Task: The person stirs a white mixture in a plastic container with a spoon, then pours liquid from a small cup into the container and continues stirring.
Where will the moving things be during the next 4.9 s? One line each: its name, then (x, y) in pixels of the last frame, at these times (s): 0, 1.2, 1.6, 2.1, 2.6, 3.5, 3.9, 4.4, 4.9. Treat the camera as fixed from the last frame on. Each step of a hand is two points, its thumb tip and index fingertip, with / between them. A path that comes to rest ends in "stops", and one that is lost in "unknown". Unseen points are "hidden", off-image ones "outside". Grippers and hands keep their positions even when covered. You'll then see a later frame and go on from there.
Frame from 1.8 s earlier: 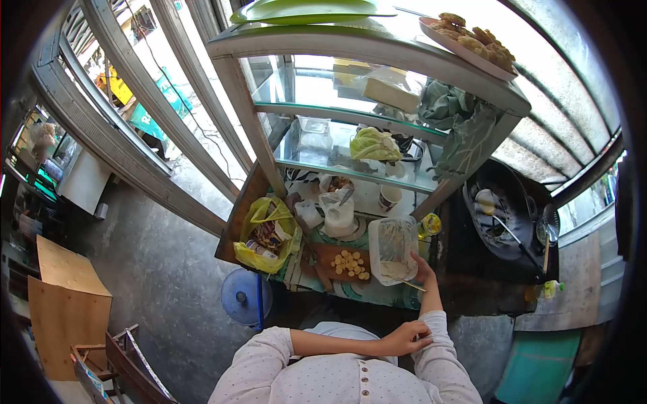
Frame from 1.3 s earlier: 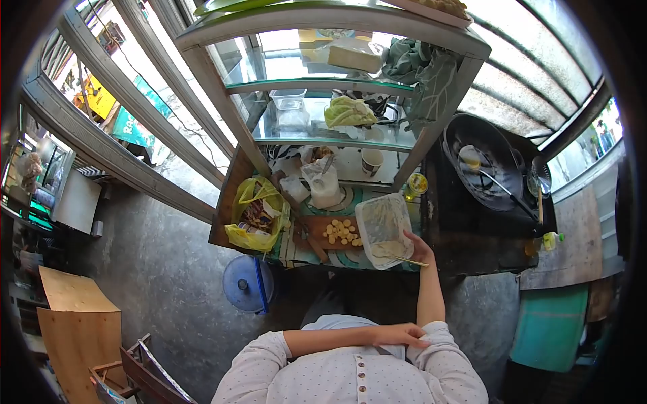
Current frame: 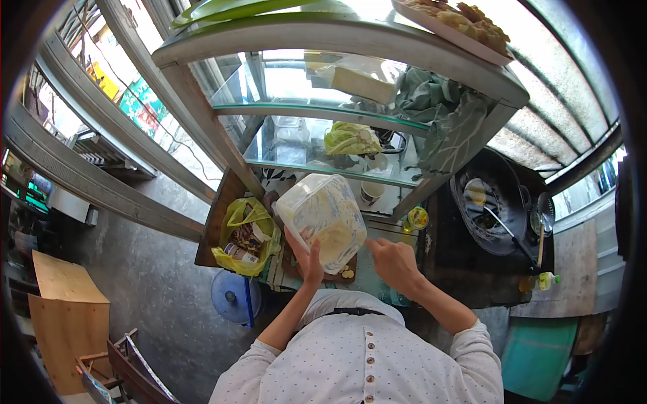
clear plastic container: (321, 220) (321, 228) (320, 228) (319, 229) (319, 227) (306, 226) (310, 225) (315, 226) (317, 228)
metal spoon: (354, 240) (345, 248) (351, 232) (338, 255) (349, 249) (336, 248) (344, 237) (342, 249) (351, 242)
left hand: (316, 240)/(287, 223) (315, 245)/(287, 229) (314, 246)/(289, 231) (309, 245)/(287, 231) (306, 242)/(287, 229) (291, 240)/(275, 229) (300, 240)/(277, 228) (310, 245)/(280, 231) (311, 248)/(284, 231)
right hand: (375, 254)/(369, 244) (365, 268)/(358, 255) (375, 258)/(363, 238) (357, 268)/(348, 258) (369, 264)/(357, 248) (357, 270)/(349, 253) (360, 259)/(356, 247) (357, 259)/(350, 252) (363, 254)/(359, 251)

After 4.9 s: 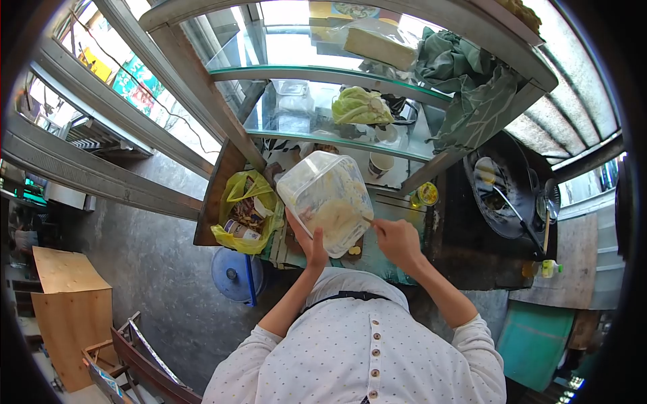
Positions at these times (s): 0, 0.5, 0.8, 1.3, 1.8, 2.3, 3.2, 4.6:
metal spoon: (362, 218) (349, 243) (350, 241) (352, 236) (365, 210) (353, 232) (358, 209) (340, 228)
left hand: (319, 225)/(289, 206) (322, 226)/(287, 206) (321, 225)/(289, 206) (318, 225)/(287, 207) (315, 226)/(284, 208) (318, 223)/(288, 205) (342, 218)/(295, 202) (292, 225)/(299, 205)
right hand: (375, 231)/(370, 228) (368, 247)/(366, 250) (368, 245)/(363, 244) (373, 243)/(373, 240) (376, 232)/(368, 223) (379, 247)/(363, 228) (381, 227)/(366, 209) (364, 239)/(358, 233)

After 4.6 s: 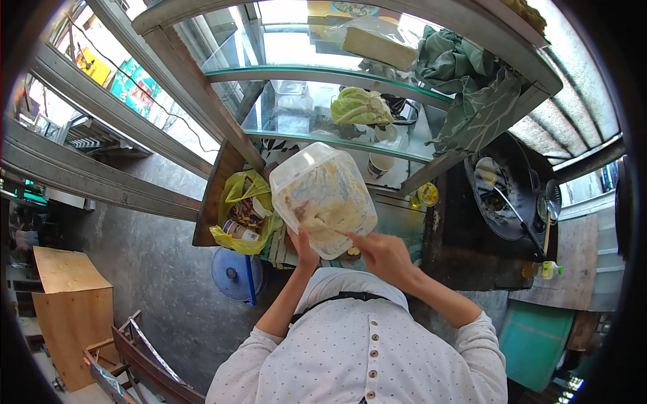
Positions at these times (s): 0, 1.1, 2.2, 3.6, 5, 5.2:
clear plastic container: (323, 199) (334, 208) (326, 201) (321, 198) (316, 201) (313, 205)
metal spoon: (339, 230) (356, 234) (355, 237) (356, 223) (348, 221) (347, 233)
left hand: (290, 227)/(298, 206) (324, 236)/(293, 206) (301, 227)/(285, 204) (318, 236)/(283, 215) (315, 241)/(277, 218) (313, 241)/(279, 217)
right hand: (363, 242)/(356, 236) (374, 255)/(374, 247) (374, 249)/(374, 245) (372, 250)/(364, 243) (363, 235)/(362, 234) (366, 242)/(362, 238)

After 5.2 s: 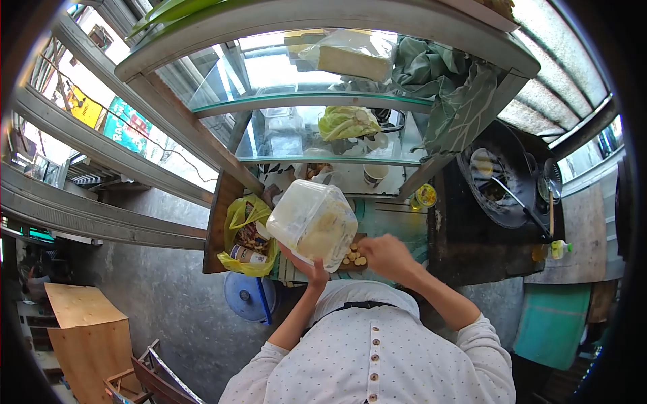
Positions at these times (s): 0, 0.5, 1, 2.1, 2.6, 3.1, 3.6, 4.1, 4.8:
clear plastic container: (312, 223) (316, 221) (318, 218) (321, 212) (327, 213) (321, 209) (329, 215) (321, 211) (383, 225)
metal spoon: (348, 246) (344, 251) (353, 233) (353, 244) (350, 246) (359, 228) (362, 240) (358, 231) (398, 246)
left hand: (316, 258)/(281, 238) (317, 255)/(277, 240) (318, 253)/(284, 234) (317, 247)/(285, 226) (297, 239)/(303, 218) (289, 237)/(301, 215) (321, 244)/(288, 218) (311, 239)/(294, 225) (388, 252)/(361, 224)
right hand: (368, 253)/(364, 249) (357, 264)/(357, 260) (367, 242)/(366, 243) (371, 254)/(368, 251) (374, 257)/(368, 251) (379, 245)/(375, 238) (383, 254)/(378, 252) (387, 247)/(385, 244) (406, 261)/(408, 258)

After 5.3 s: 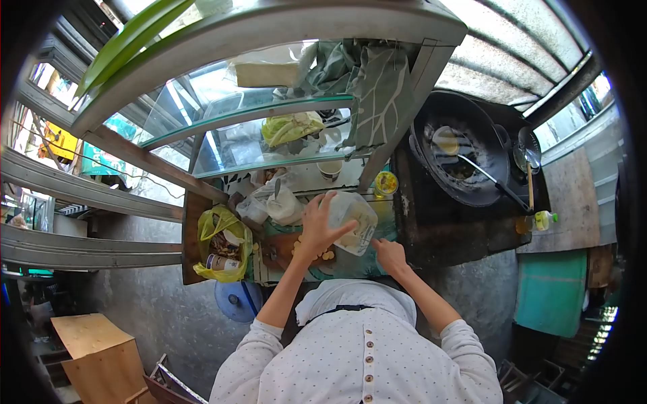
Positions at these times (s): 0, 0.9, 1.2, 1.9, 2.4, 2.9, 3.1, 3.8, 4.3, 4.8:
metal spoon: (369, 239) (373, 233) (374, 231) (369, 240) (364, 248) (365, 253) (368, 244) (372, 234) (370, 238) (364, 244)
left hand: (352, 223)/(328, 188) (376, 232)/(370, 199) (358, 219)/(351, 193) (355, 214)/(339, 191) (354, 215)/(338, 194) (362, 218)/(347, 196) (361, 220)/(346, 196) (357, 218)/(342, 195) (359, 217)/(345, 193) (353, 216)/(336, 195)

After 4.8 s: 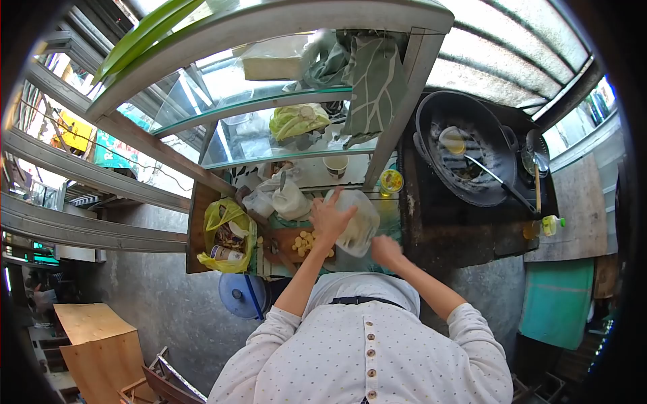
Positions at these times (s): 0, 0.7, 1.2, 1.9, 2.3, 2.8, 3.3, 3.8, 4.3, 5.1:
metal spoon: (367, 241) (371, 238) (370, 236) (372, 230) (380, 232) (374, 230) (372, 236) (371, 241) (371, 232) (365, 233)
right hand: (373, 246)/(375, 247) (377, 246)/(377, 247) (375, 245)/(375, 246) (384, 237)/(382, 233) (390, 238)/(391, 237) (384, 243)/(382, 242) (377, 246)/(376, 245) (383, 245)/(381, 246) (376, 233)/(377, 232) (372, 236)/(367, 240)

